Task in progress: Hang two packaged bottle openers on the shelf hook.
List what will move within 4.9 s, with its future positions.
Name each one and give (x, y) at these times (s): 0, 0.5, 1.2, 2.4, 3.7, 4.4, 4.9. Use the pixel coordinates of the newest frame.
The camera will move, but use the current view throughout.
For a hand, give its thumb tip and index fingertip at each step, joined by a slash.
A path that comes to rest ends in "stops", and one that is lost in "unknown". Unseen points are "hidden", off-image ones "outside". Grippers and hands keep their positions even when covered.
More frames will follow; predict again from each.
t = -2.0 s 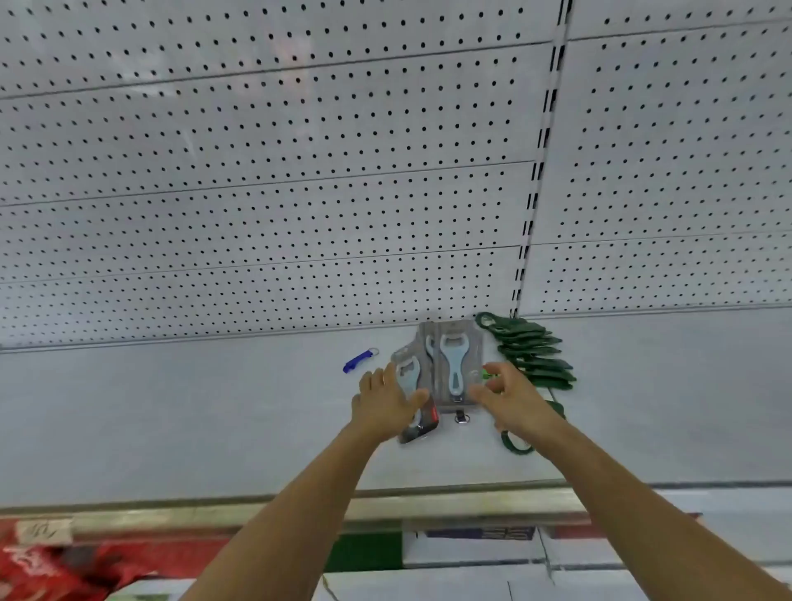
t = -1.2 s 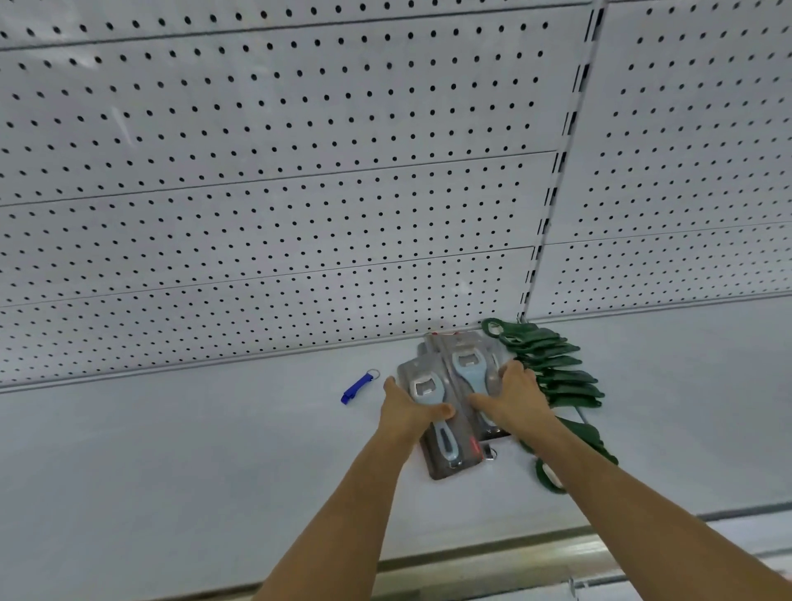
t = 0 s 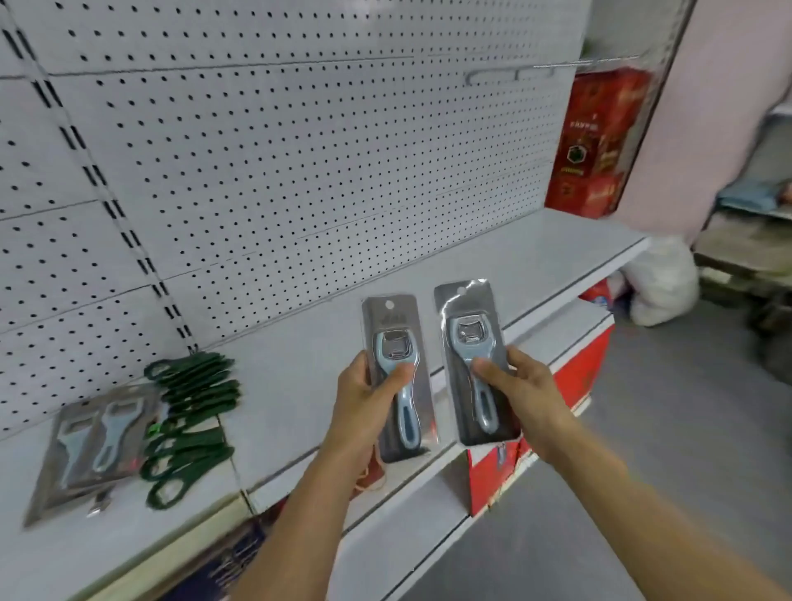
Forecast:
packaged light-blue bottle opener: (475, 362) (652, 309) (708, 197) (703, 87) (616, 97) (637, 83) (637, 83)
packaged light-blue bottle opener: (400, 375) (573, 313) (663, 199) (695, 112) (647, 99) (697, 99) (708, 83)
left hand: (412, 366)/(404, 358) (585, 304)/(571, 300) (669, 192)/(658, 190) (685, 105)/(673, 103) (636, 96)/(625, 95) (684, 103)/(670, 99) (683, 119)/(667, 110)
right hand: (474, 361)/(472, 352) (646, 304)/(642, 294) (703, 192)/(697, 190) (705, 75)/(697, 76) (620, 89)/(610, 98) (681, 85)/(676, 84) (687, 66)/(688, 63)

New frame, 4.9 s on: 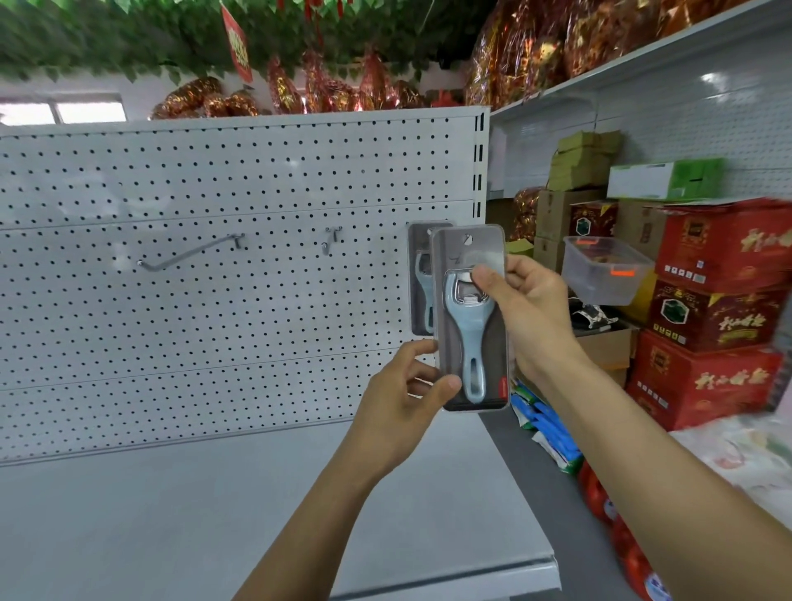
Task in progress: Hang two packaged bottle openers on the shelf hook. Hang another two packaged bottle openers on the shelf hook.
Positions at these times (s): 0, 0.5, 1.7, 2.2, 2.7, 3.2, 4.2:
packaged light-blue bottle opener: (471, 317) (455, 303) (438, 282) stops
left hand: (456, 374)/(442, 343) (440, 381)/(431, 353) outside/(327, 594) outside outside outside outside
right hand: (476, 269)/(479, 262) (455, 264)/(459, 257) outside/(382, 576) outside outside outside outside

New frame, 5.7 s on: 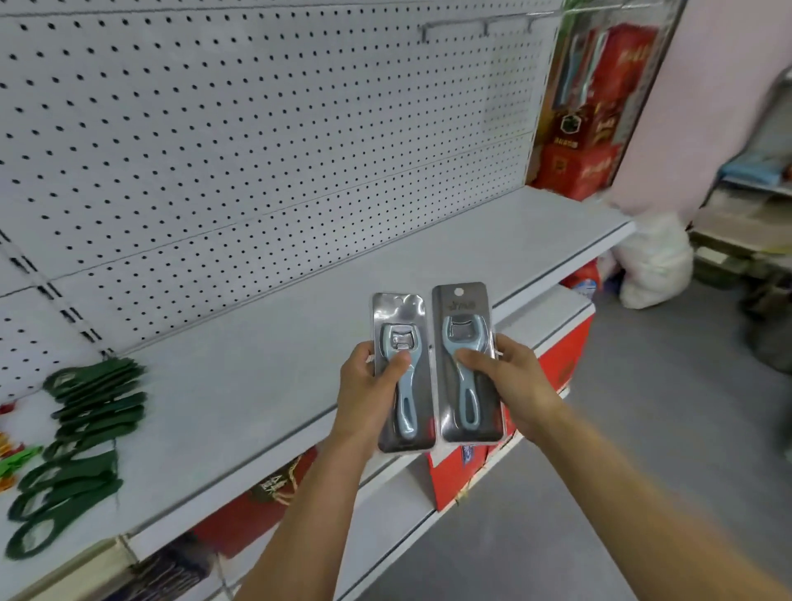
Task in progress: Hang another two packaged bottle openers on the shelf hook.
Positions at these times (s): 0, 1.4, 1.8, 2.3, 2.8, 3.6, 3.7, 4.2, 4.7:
packaged light-blue bottle opener: (467, 362) (672, 140) (738, 86) (765, 20) (715, 32) (741, 6) stops
packaged light-blue bottle opener: (403, 372) (604, 170) (645, 139) (659, 96) (640, 94) (640, 95) (649, 91) (700, 47) (678, 49)
left hand: (407, 352)/(401, 347) (606, 157)/(597, 155) (647, 125)/(636, 128) (661, 84)/(650, 83) (641, 83)/(633, 83) (641, 87)/(629, 85) (649, 85)/(639, 82) (669, 107)/(656, 99) (645, 132)/(634, 125)
right hand: (457, 354)/(460, 343) (637, 149)/(627, 150) (680, 104)/(671, 101) (699, 33)/(692, 30) (651, 44)/(642, 53) (654, 60)/(641, 66) (652, 69)/(641, 75) (692, 37)/(693, 31) (665, 33)/(672, 28)

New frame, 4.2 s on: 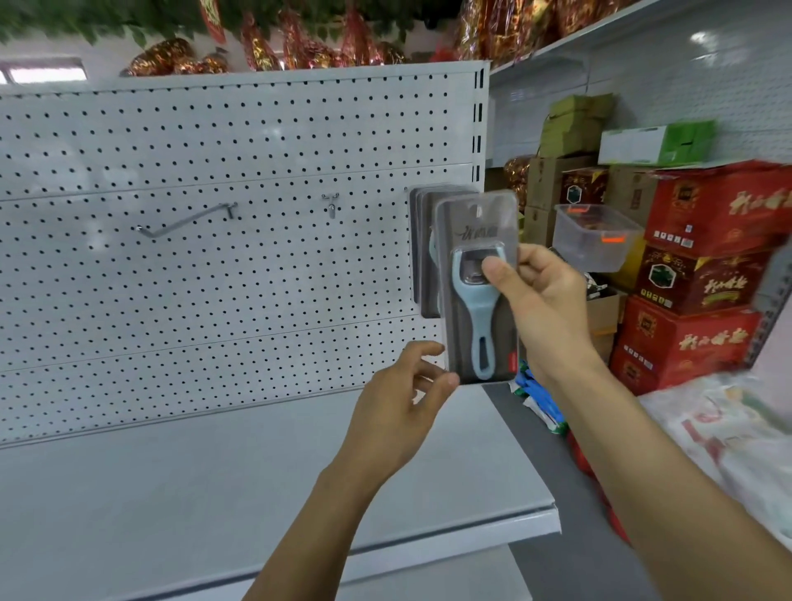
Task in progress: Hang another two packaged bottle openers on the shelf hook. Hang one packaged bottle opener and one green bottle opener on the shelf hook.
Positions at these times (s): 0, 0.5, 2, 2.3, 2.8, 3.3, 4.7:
packaged light-blue bottle opener: (480, 288) (481, 276) (453, 264) stops
left hand: (453, 373)/(447, 349) (436, 396)/(434, 375) outside outside outside outside outside
right hand: (487, 263)/(488, 254) (481, 243)/(483, 238) outside outside outside outside outside

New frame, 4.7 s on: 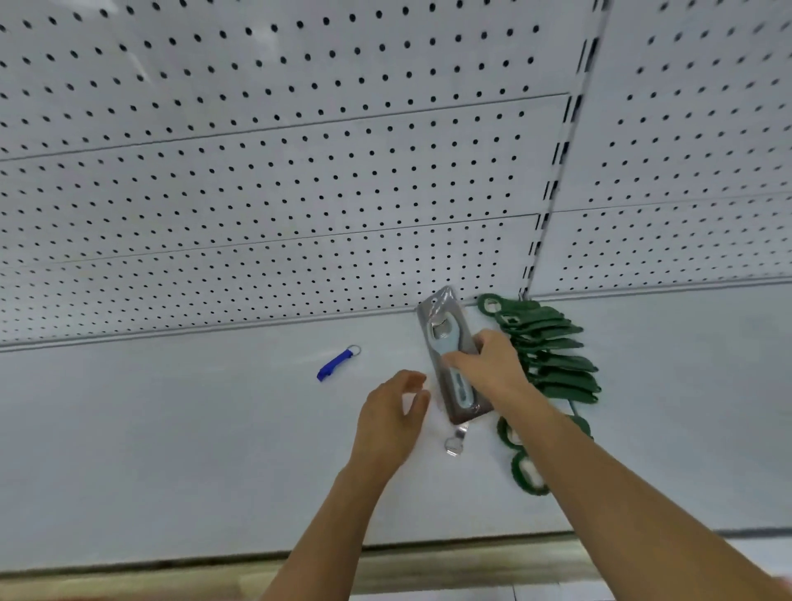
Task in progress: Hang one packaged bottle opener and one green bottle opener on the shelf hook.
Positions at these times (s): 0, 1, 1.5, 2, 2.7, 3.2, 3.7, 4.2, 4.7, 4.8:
packaged light-blue bottle opener: (452, 356) (737, 440) outside outside outside outside hidden outside outside outside
green bottle opener: hidden (564, 380) outside outside outside outside outside outside outside outside
left hand: (424, 387)/(425, 372) (588, 381)/(581, 376) outside outside outside outside unknown
right hand: (447, 355)/(461, 353) (745, 430)/(750, 443) outside outside outside unknown

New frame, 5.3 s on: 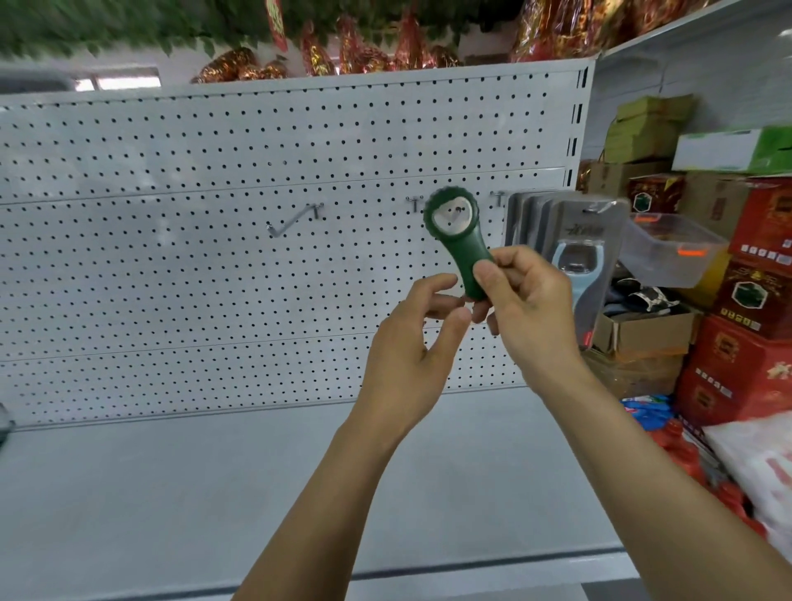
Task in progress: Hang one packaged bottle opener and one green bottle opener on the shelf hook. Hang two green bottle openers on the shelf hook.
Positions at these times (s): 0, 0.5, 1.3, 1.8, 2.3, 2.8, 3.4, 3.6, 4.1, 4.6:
left hand: (465, 308)/(459, 278) (423, 341)/(423, 319) (373, 426)/(377, 404) (321, 559)/(329, 532) outside outside outside outside outside outside
right hand: (480, 264)/(476, 268) (461, 261)/(458, 267) (418, 404)/(415, 391) (357, 564)/(359, 540) outside outside outside outside outside outside

